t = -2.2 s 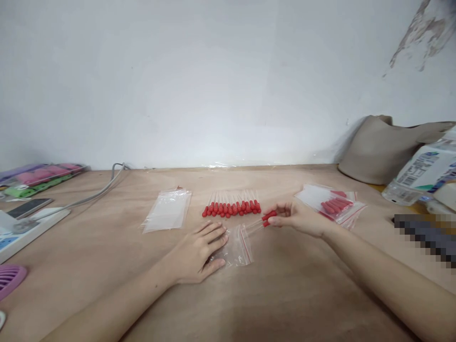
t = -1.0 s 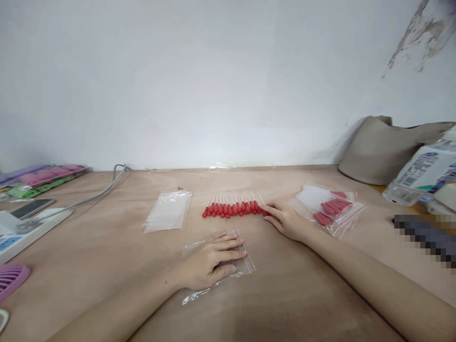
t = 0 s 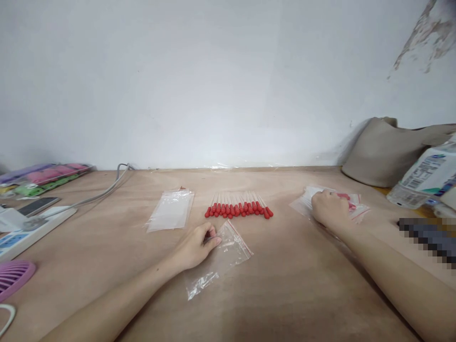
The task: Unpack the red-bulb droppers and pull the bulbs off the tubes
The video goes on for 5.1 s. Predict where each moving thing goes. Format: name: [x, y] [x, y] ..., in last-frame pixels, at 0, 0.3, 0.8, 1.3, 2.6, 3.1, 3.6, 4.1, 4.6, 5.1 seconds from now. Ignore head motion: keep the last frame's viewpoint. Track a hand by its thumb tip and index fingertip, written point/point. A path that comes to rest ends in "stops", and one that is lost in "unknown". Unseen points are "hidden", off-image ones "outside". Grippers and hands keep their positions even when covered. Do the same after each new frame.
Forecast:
clear zip bag: [217, 258] [177, 202] [166, 213] [165, 217] stops
clear zip bag: [328, 203] [322, 186] [237, 236] [233, 258] [232, 256] [232, 256] [231, 257] [230, 257] [230, 254] [230, 249]
left hand: [220, 236]/[213, 239] [176, 195]/[169, 194] [186, 201]/[183, 196] [239, 264]/[244, 235] [244, 247]/[252, 247] [241, 247]/[256, 248] [242, 247]/[246, 253] [243, 247]/[248, 251] [243, 255]/[240, 255] [230, 240]/[240, 235]
right hand: [324, 202]/[320, 203] [323, 178]/[324, 179] [248, 237]/[246, 243] [259, 238]/[260, 242] [255, 251]/[255, 256] [253, 251]/[255, 255] [254, 252]/[252, 256] [253, 256]/[252, 260] [253, 255]/[255, 260] [253, 243]/[245, 243]

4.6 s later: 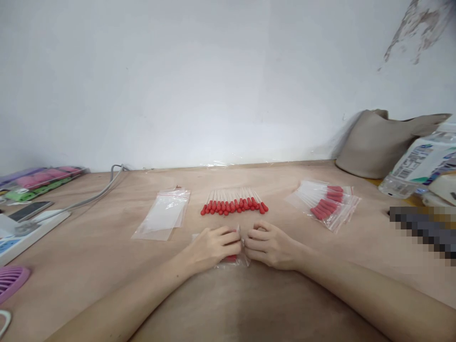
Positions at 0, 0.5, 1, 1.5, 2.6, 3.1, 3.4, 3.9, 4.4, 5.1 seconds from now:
clear zip bag: [224, 250] [223, 245] [227, 243] [227, 244] [226, 241] [227, 238] stops
bunch of red-bulb droppers: hidden hidden hidden [229, 241] [237, 234] [254, 216] [279, 179] [263, 196] [263, 199] [264, 200]
left hand: [238, 250]/[236, 250] [225, 236]/[235, 231] [224, 250]/[230, 228] [224, 248]/[229, 229] [225, 242]/[227, 231] [224, 243]/[224, 225] stops
right hand: [248, 250]/[251, 255] [248, 238]/[241, 239] [240, 239]/[240, 236] [237, 260]/[233, 246] [243, 238]/[240, 229] [262, 209]/[261, 210] [282, 185]/[280, 181] [266, 202]/[259, 196] [263, 206]/[261, 196] [264, 208]/[258, 198]

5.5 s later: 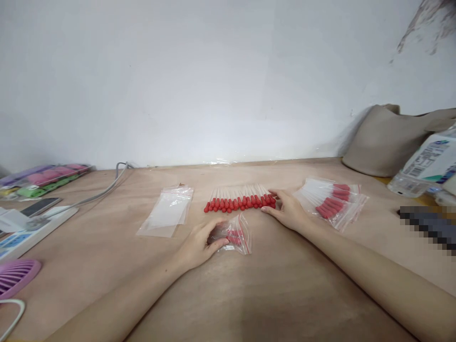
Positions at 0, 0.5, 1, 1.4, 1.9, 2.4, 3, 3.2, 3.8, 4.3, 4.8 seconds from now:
clear zip bag: [231, 234] [230, 234] [231, 234] [232, 240] [232, 245] [231, 248] [229, 246] [230, 247] [228, 251] [226, 253] [218, 240]
bunch of red-bulb droppers: [232, 237] [231, 236] [231, 237] [231, 241] [239, 240] [249, 232] [287, 175] [279, 187] [275, 198] stops
left hand: [227, 240]/[227, 221] [227, 240]/[227, 223] [226, 240]/[228, 222] [228, 244]/[231, 225] [229, 259]/[240, 228] [229, 258]/[241, 231] [229, 264]/[240, 244] [231, 247]/[240, 243] [237, 262]/[252, 251] [227, 236]/[228, 231] [210, 217]/[207, 220]
right hand: [264, 207]/[268, 191] [265, 210]/[269, 192] [262, 211]/[261, 209] [240, 252]/[243, 243] [241, 252]/[244, 243] [253, 239]/[248, 231] [294, 176]/[290, 170] [284, 191]/[279, 186] [271, 207]/[269, 191] [273, 201]/[274, 190] [304, 206]/[310, 204]

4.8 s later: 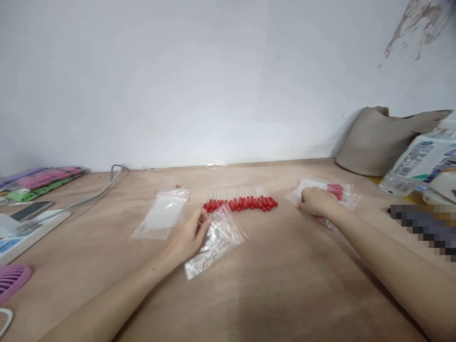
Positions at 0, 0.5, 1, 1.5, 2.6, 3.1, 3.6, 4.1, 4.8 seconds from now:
clear zip bag: [214, 241] [166, 208] [157, 217] stops
clear zip bag: [315, 203] [321, 197] [242, 229] [252, 249] [255, 240] [256, 241] [256, 239] [257, 239] [251, 238]
left hand: [206, 219]/[203, 221] [160, 206]/[163, 205] [233, 265]/[234, 229] [223, 247]/[230, 255] [234, 236]/[228, 214] [234, 236]/[229, 217] [227, 236]/[231, 239] [231, 239]/[232, 242] [218, 239]/[229, 240]
right hand: [299, 206]/[305, 204] [307, 188]/[311, 193] [257, 215]/[261, 217] [262, 221]/[273, 227] [233, 232]/[229, 239] [236, 236]/[230, 239] [239, 234]/[236, 240] [238, 236]/[235, 240] [249, 230]/[242, 230]

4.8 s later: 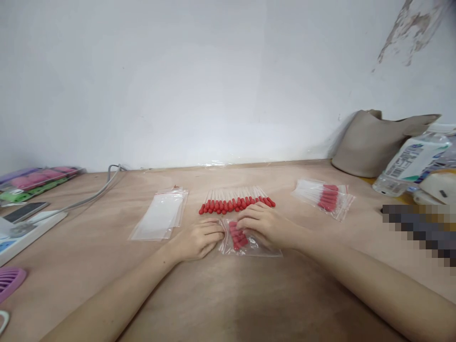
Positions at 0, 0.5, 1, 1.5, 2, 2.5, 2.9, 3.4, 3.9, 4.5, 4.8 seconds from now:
bunch of red-bulb droppers: [245, 242] [244, 241] [243, 237] [239, 238] [234, 237] [236, 241] [233, 237] [230, 235] [185, 197] [199, 199] [198, 203]
left hand: [217, 239]/[227, 241] [235, 243]/[238, 227] [237, 243]/[239, 236] [231, 239]/[235, 233] [221, 235]/[226, 236] [226, 251]/[233, 241] [230, 243]/[238, 233] [224, 240]/[233, 235] [180, 201]/[184, 194] [199, 203]/[199, 198] [198, 210]/[197, 200]
right hand: [247, 231]/[240, 231] [256, 236]/[256, 227] [254, 234]/[256, 224] [254, 236]/[254, 224] [254, 236]/[253, 224] [254, 235]/[254, 226] stops

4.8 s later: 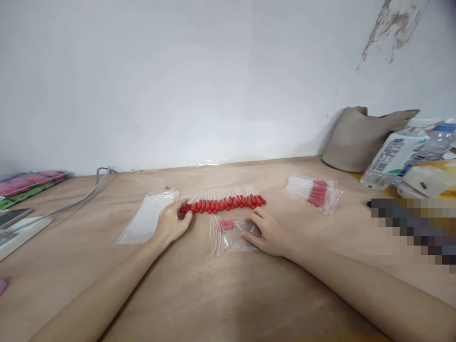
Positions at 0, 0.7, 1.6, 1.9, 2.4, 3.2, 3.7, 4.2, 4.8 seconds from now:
bunch of red-bulb droppers: [232, 225] [232, 226] [232, 227] [231, 230] [229, 233] [180, 185] [199, 197] [199, 198] [200, 202]
left hand: [190, 211]/[188, 201] [185, 211]/[187, 203] [218, 234]/[224, 230] [225, 238]/[229, 230] [222, 240]/[221, 235] [175, 191]/[176, 184] [193, 205]/[201, 201] [200, 203]/[199, 201] [208, 210]/[209, 205]

